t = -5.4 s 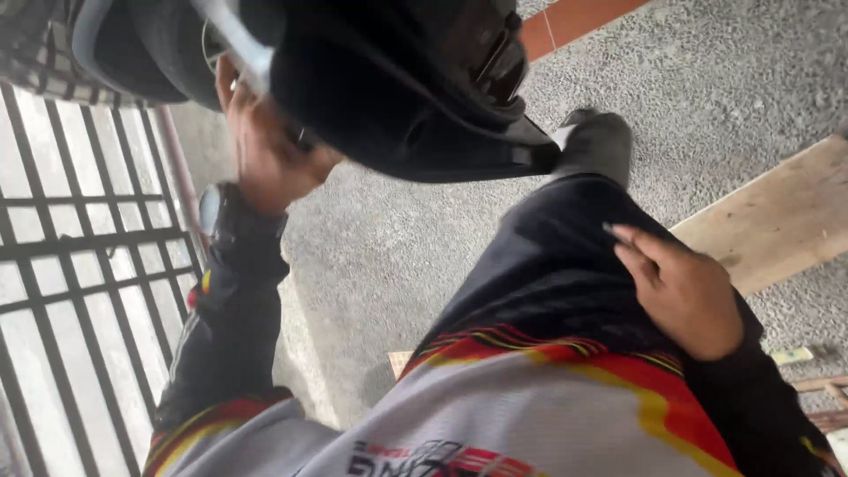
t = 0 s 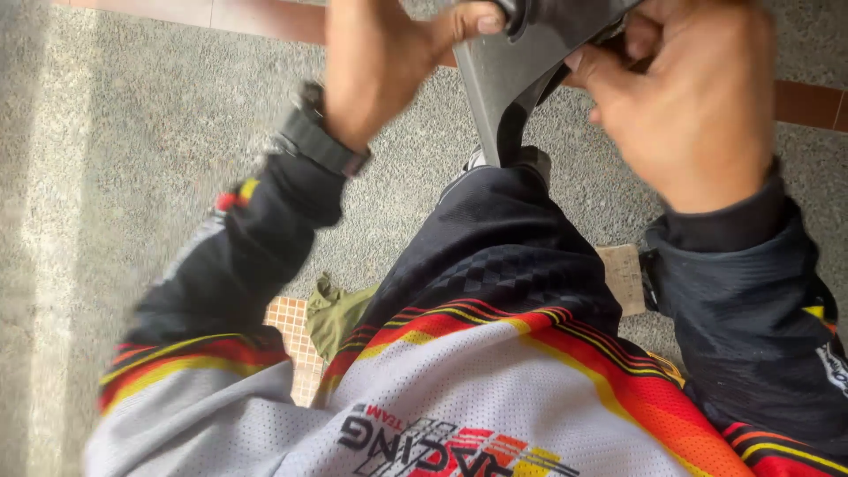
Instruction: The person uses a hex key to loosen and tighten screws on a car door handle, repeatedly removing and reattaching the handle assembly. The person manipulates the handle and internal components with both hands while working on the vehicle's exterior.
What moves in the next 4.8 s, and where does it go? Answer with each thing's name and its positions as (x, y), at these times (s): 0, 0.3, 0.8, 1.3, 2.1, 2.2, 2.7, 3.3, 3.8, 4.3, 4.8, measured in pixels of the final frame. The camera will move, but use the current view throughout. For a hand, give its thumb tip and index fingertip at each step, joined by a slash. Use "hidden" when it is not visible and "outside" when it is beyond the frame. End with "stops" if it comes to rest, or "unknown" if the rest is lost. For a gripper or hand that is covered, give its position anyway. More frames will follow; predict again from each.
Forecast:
dark gray car door: (537, 46) (552, 67) (573, 36) outside outside stops
gray car door handle: (510, 11) outside stops
silver L-shaped hex key: hidden (602, 94) (633, 131) (637, 139) (647, 138) (648, 132) (652, 137) (665, 132) (656, 132) (658, 130) (652, 136)
left hand: (502, 12)/outside (506, 131)/(514, 175) (576, 95)/(591, 82) (577, 96)/(594, 90) (578, 97)/(603, 96) (576, 96)/(593, 90) (579, 95)/(594, 93) (585, 100)/(590, 101) stops
right hand: (570, 48)/(638, 71) (616, 82)/(637, 55) (641, 98)/(662, 77) (670, 179)/(672, 170) (662, 176)/(704, 131) (672, 162)/(688, 141) (677, 221)/(700, 133) (751, 140)/(734, 99) (715, 149)/(651, 183) (733, 109)/(652, 171) (709, 137)/(644, 215)

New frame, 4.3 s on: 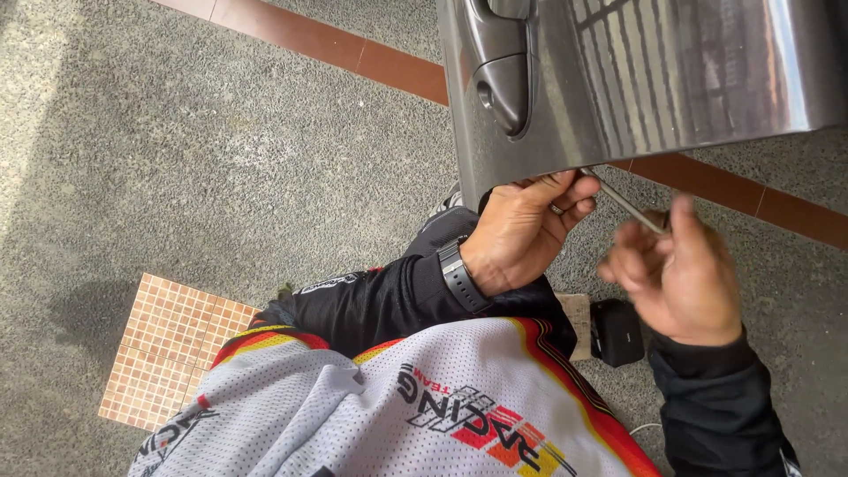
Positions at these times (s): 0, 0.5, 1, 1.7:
dark gray car door: (633, 80) (633, 80) (633, 80) outside
gray car door handle: (497, 50) (497, 50) (497, 50) (470, 5)
silver L-shaped hex key: (627, 205) (622, 210) (623, 207) (583, 244)
left hand: (571, 171)/(577, 175) (570, 170)/(574, 172) (573, 167)/(575, 169) (473, 100)/(487, 15)
right hand: (687, 199)/(619, 239) (668, 219)/(609, 276) (690, 209)/(626, 205) (508, 207)/(558, 224)

